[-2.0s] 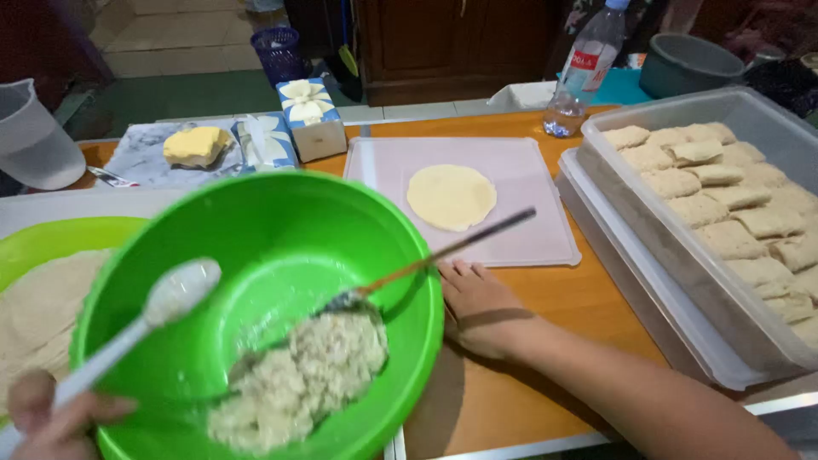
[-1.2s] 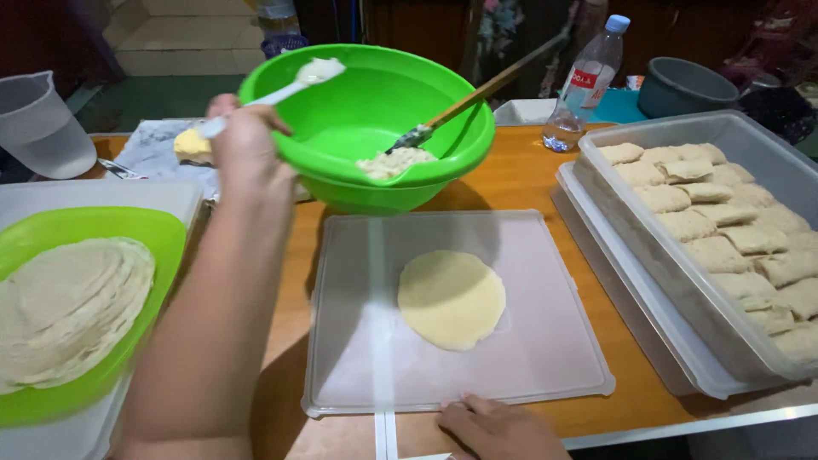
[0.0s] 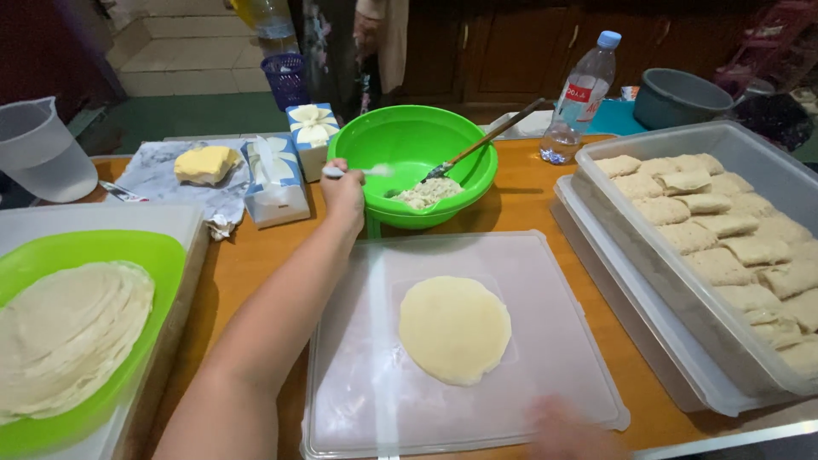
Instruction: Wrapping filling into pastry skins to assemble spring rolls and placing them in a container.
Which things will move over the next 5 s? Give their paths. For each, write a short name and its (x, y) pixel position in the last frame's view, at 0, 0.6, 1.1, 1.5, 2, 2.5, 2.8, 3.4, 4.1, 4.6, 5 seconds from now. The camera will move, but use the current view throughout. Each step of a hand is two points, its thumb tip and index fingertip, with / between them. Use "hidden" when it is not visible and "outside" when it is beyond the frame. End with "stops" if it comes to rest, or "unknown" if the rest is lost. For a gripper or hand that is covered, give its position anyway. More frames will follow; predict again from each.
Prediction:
white plastic spoon: (358, 172) (363, 180) (394, 234) (402, 235) (446, 161) (451, 181) (445, 186) (441, 186) (421, 195) (421, 176) (436, 171)
translucent plastic lid: (458, 340) (446, 336) (417, 333) stops
round pastry skin: (455, 330) (443, 327) (422, 328) stops
left hand: (357, 177)/(342, 170) (327, 170)/(323, 150) (408, 282)/(398, 270) (422, 293)/(428, 294) (368, 256)/(367, 232) (370, 267)/(375, 248) (372, 268)/(379, 256) (368, 271)/(375, 250) (381, 287)/(378, 252) (381, 289)/(370, 244) (378, 293)/(366, 243)

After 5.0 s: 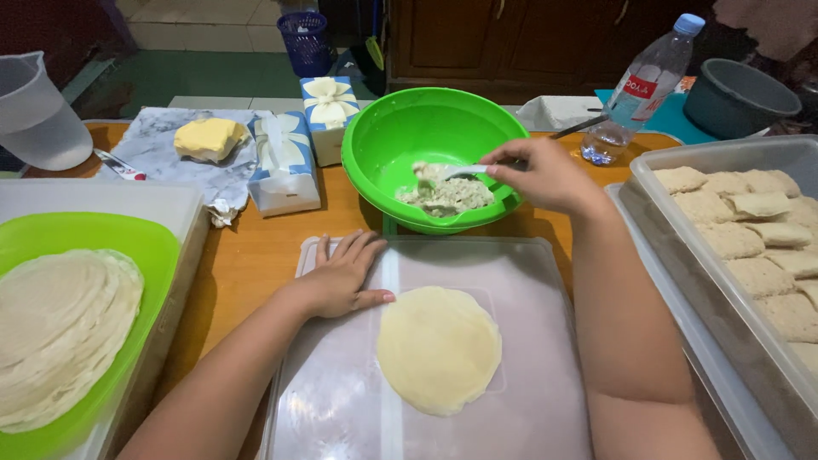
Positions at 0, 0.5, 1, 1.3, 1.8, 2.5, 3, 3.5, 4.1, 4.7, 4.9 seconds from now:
white plastic spoon: (468, 170) (466, 193) (442, 198) (438, 193) (469, 168) (469, 172) (480, 240) (488, 358) stops
dollop of creamy filling: hidden hidden hidden hidden (430, 167) (425, 172) (431, 248) (446, 367) stops
left hand: (392, 300)/(381, 241) (380, 264)/(374, 235) (382, 271)/(381, 243) stops
right hand: (489, 173)/(483, 165) (483, 196)/(470, 187) (452, 198)/(442, 192) (452, 190)/(444, 186) (494, 169)/(486, 163) (496, 170)/(483, 169) (526, 236)/(505, 230) (519, 363)/(513, 349) (519, 362)/(516, 353) stops

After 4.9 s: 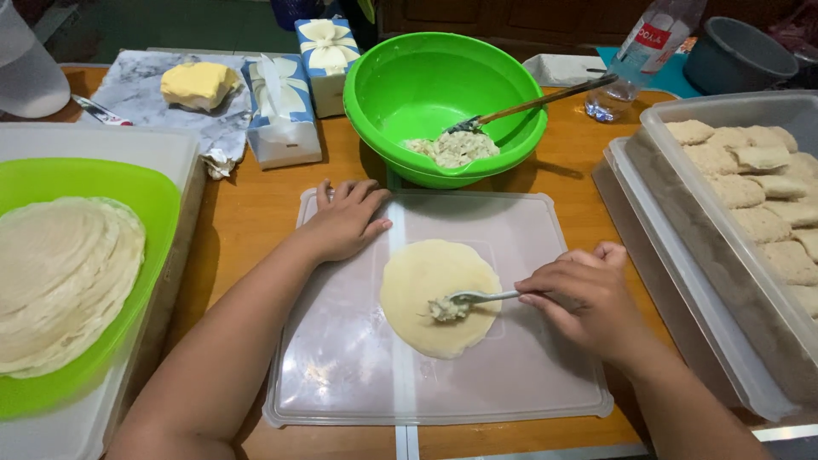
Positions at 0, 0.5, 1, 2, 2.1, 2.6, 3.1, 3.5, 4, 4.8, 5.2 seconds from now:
white plastic spoon: (492, 296) (495, 288) (503, 284) (492, 285) (482, 297) (480, 293) (492, 290) (497, 267) (483, 137) (445, 152) (445, 152)
right hand: (526, 301)/(526, 290) (535, 295)/(531, 286) (539, 292)/(537, 282) (528, 295)/(525, 284) (524, 298)/(521, 287) (520, 298)/(515, 286) (532, 296)/(526, 287) (541, 274)/(537, 266) (529, 127)/(513, 122) (452, 330)/(461, 306) (445, 318)/(464, 311)

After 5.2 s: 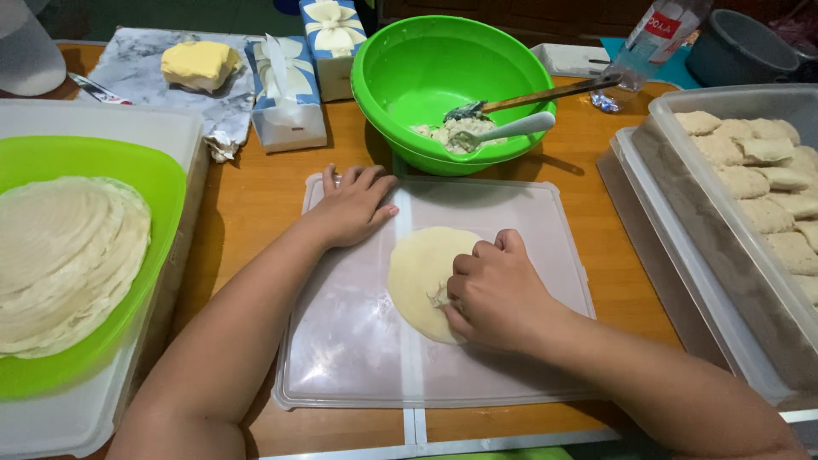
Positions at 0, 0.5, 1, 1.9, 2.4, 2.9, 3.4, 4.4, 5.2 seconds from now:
white paper tissue: (279, 66) (279, 66) (279, 66) (279, 66) (279, 66) (279, 66) (275, 67) outside (415, 209)
left hand: (394, 210)/(393, 179) (394, 210)/(392, 179) (393, 210)/(392, 179) (392, 211)/(391, 180) (392, 209)/(390, 178) (363, 176)/(355, 168) (281, 121)/(269, 88) outside (432, 138)/(445, 98)
right hand: (451, 308)/(470, 301) (462, 303)/(471, 296) (473, 165)/(482, 162) (459, 105)/(463, 89) (467, 114)/(462, 92) (486, 104)/(491, 85) (485, 125)/(495, 90) (472, 137)/(473, 99) (463, 194)/(449, 166)

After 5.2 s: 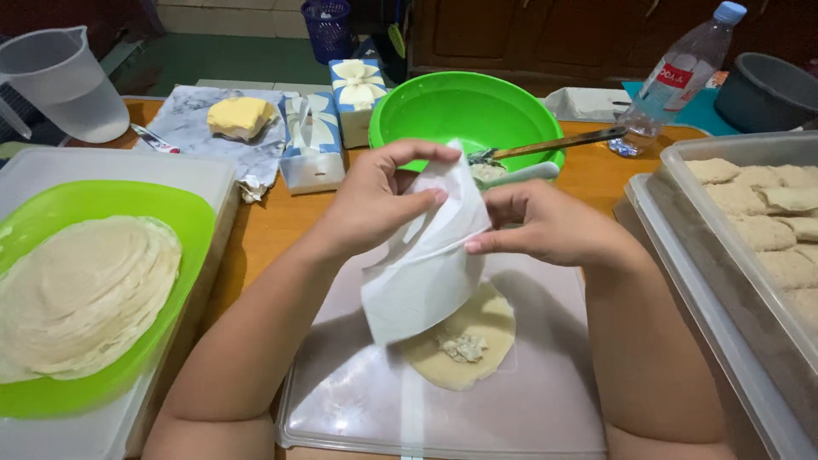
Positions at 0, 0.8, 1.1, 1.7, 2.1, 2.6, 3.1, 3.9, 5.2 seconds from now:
white paper tissue: (428, 256) (459, 257) (457, 235) (448, 234) (457, 244) (449, 234) (460, 215) (465, 209) (459, 224)
left hand: (443, 192)/(455, 156) (452, 239)/(484, 194) (433, 217)/(463, 201) (455, 209)/(471, 213) (439, 176)/(477, 196) (454, 204)/(468, 209) (459, 225)/(481, 211) (460, 211)/(471, 226) (449, 228)/(455, 231)
right hand: (473, 244)/(461, 217) (466, 235)/(463, 207) (495, 236)/(490, 174) (473, 220)/(470, 207) (479, 209)/(469, 194) (477, 219)/(468, 208) (484, 218)/(479, 207) (474, 221)/(482, 184) (463, 241)/(455, 191)

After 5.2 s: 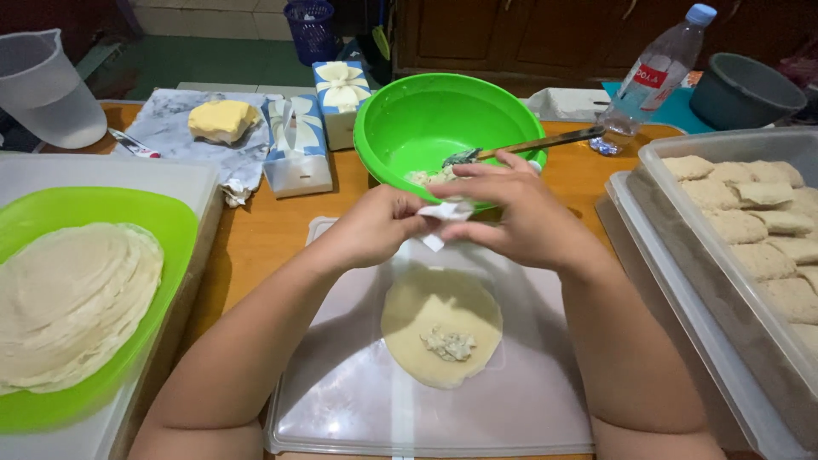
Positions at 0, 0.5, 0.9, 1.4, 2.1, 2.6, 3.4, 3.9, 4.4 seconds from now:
white paper tissue: (442, 220) (441, 203) (450, 197) (444, 205) (436, 197) (429, 192) (440, 189) (446, 192) (439, 187)
left hand: (433, 225)/(440, 228) (433, 210)/(432, 205) (449, 192)/(457, 210) (439, 197)/(442, 205) (426, 194)/(434, 175) (434, 193)/(439, 182) (426, 187)/(412, 184) (423, 190)/(433, 177) (429, 193)/(425, 173)
right hand: (447, 237)/(437, 188) (456, 217)/(466, 187) (467, 203)/(466, 190) (445, 216)/(466, 182) (459, 196)/(457, 165) (447, 203)/(457, 182) (452, 199)/(470, 194) stops

